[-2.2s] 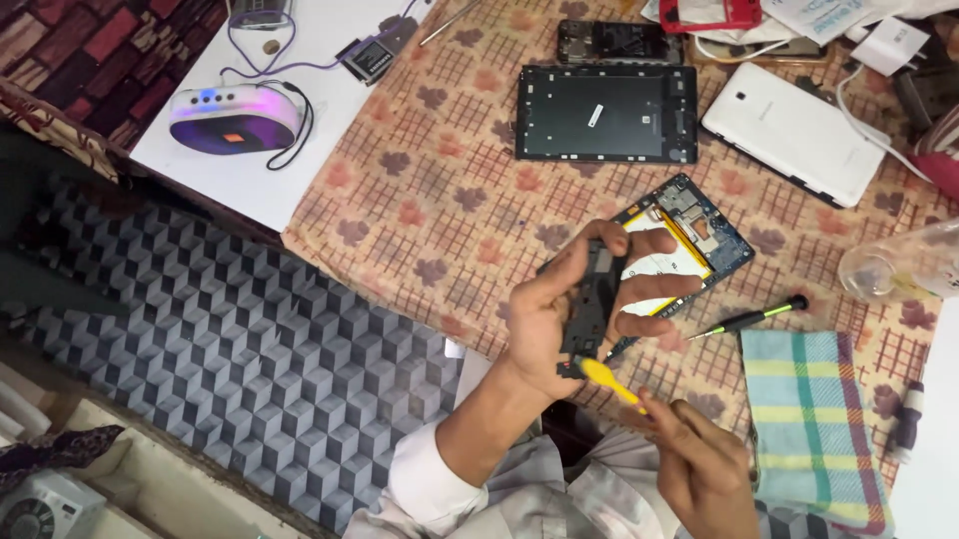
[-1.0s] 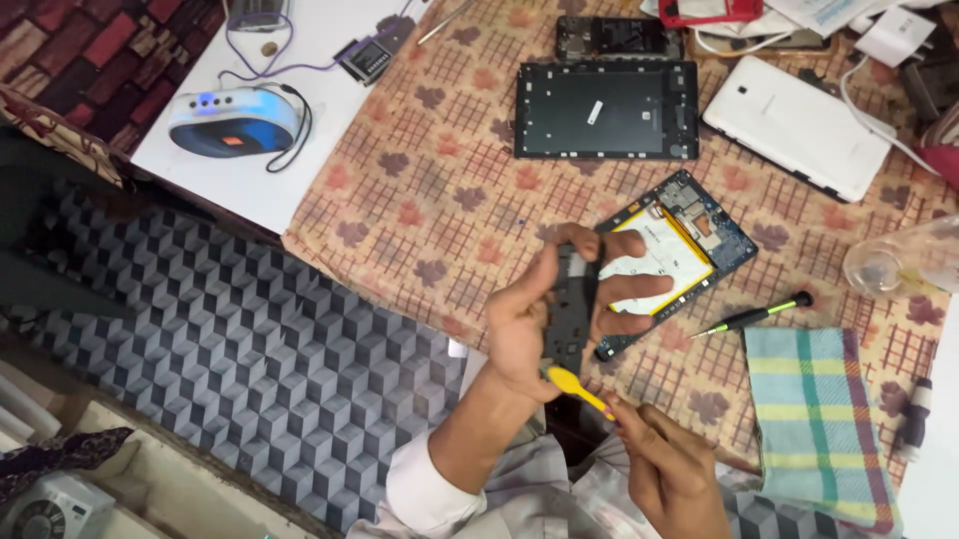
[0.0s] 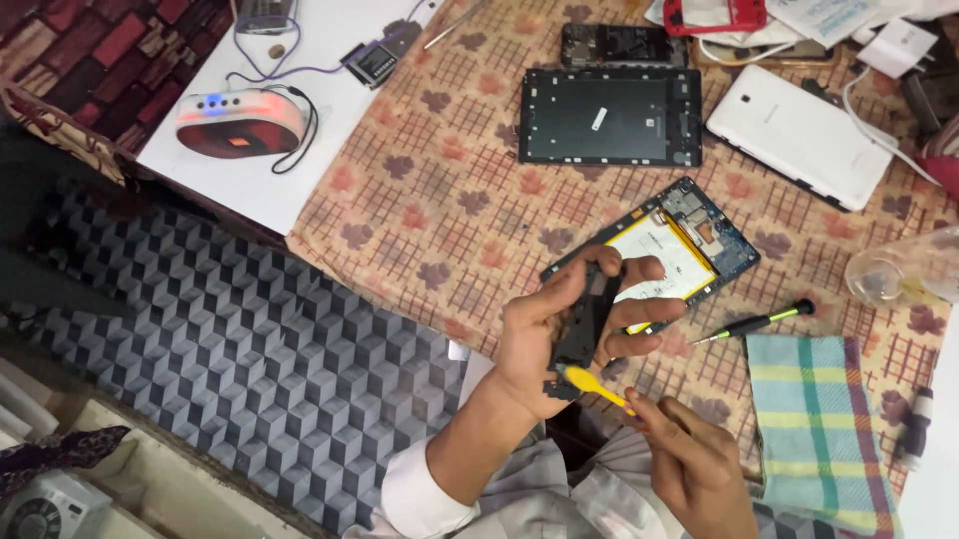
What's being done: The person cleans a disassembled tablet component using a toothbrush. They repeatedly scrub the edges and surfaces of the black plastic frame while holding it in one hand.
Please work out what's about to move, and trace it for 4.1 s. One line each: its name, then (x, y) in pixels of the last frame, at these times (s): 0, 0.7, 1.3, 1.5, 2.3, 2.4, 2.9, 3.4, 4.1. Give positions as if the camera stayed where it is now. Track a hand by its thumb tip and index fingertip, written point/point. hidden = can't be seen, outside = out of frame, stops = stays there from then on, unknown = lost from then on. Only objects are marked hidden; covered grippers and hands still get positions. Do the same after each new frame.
yellow and purple toothbrush: (610, 395) (605, 372) (597, 384) (614, 347) (609, 360) (605, 363) (606, 362) (613, 355) (585, 399)
narrow black plastic tablet component: (583, 326) (590, 338) (575, 334) (588, 342) (577, 342) (573, 340) (574, 342) (574, 339) (540, 314)
left hand: (573, 257)/(609, 284) (527, 255)/(626, 227) (487, 266)/(616, 274) (513, 270)/(631, 262) (509, 273)/(619, 280) (504, 274)/(612, 277) (515, 272)/(615, 288) (565, 283)/(634, 256) (515, 254)/(576, 244)
right hand: (649, 427)/(627, 390) (632, 422)/(630, 384) (624, 433)/(621, 390) (634, 412)/(638, 375) (628, 419)/(631, 376) (628, 421)/(630, 379) (627, 420)/(631, 382) (626, 419)/(635, 384) (613, 441)/(613, 407)

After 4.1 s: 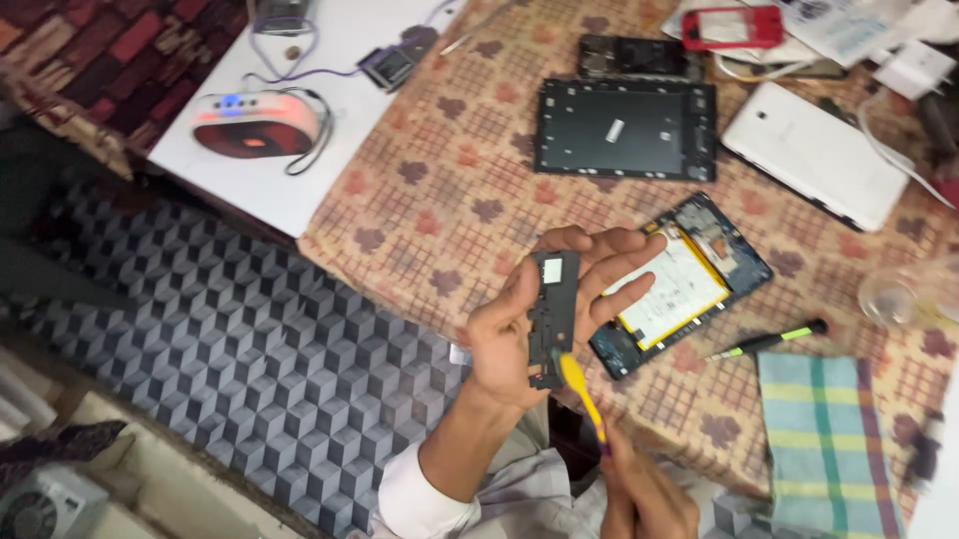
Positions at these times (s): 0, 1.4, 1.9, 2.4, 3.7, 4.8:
yellow and purple toothbrush: (589, 406) (570, 385) (570, 399) (670, 323) (491, 413) (560, 304)
narrow black plastic tablet component: (551, 319) (546, 303) (538, 292) (554, 309) (535, 303) (541, 308)
left hand: (529, 258)/(590, 251) (455, 234)/(579, 252) (465, 229)/(568, 247) (537, 245)/(576, 254) (522, 243)/(556, 258) (478, 258)/(582, 265)
right hand: (615, 449)/(617, 415) (601, 422)/(597, 390) (604, 431)/(598, 402) (628, 373)/(620, 377) (527, 384)/(551, 388) (562, 361)/(570, 336)

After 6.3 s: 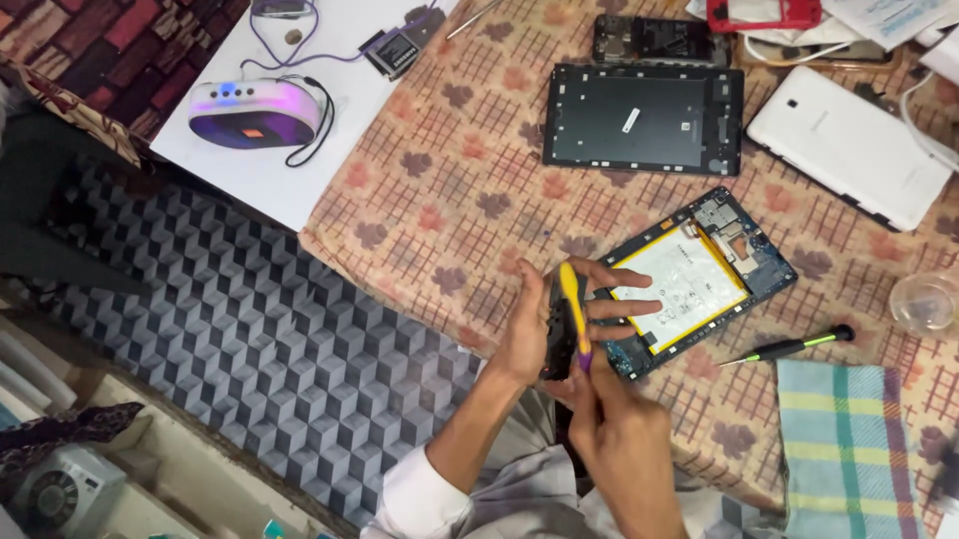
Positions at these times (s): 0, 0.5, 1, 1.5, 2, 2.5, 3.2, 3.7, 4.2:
yellow and purple toothbrush: (580, 320) (566, 340) (584, 325) (572, 323) (580, 331) (575, 339) (586, 334) (575, 346) (577, 353)
left hand: (518, 262)/(607, 286) (534, 252)/(599, 264) (502, 250)/(610, 267) (507, 258)/(611, 265) (509, 268)/(614, 267) (515, 266)/(618, 270) (528, 269)/(622, 269) (519, 260)/(624, 266) (526, 260)/(619, 277)
right hand: (582, 389)/(586, 365) (574, 385)/(583, 355) (602, 386)/(604, 347) (574, 381)/(579, 350) (588, 394)/(592, 365) (589, 395)/(593, 362) (587, 395)/(597, 366) (578, 393)/(584, 373) (583, 403)/(581, 379)

